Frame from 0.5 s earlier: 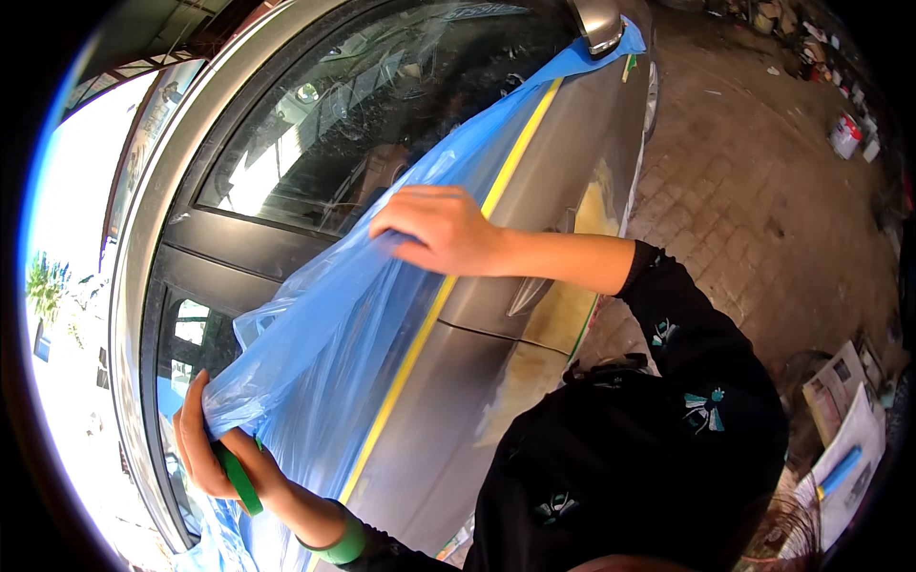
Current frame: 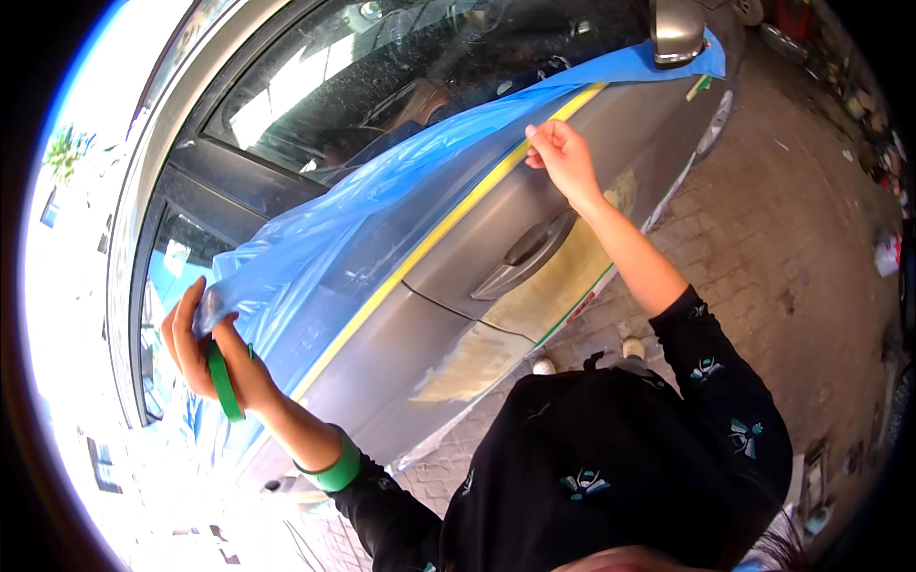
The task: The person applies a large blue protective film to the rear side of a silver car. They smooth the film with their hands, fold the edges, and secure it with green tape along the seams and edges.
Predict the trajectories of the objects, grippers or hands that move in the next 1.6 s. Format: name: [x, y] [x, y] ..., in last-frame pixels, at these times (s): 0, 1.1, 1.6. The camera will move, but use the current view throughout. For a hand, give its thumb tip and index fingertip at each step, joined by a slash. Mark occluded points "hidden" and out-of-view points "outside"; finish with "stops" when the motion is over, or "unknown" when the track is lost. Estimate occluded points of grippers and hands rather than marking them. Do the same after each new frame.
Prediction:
blue plastic protective film: [343, 243] [384, 234] [486, 170]
green tape roll: [225, 380] [271, 392] [391, 389]
left hand: [207, 311]/[194, 281] [232, 307]/[231, 306] [373, 292]/[286, 277]
right hand: [528, 129]/[528, 141] [464, 147]/[461, 175] [536, 118]/[522, 166]

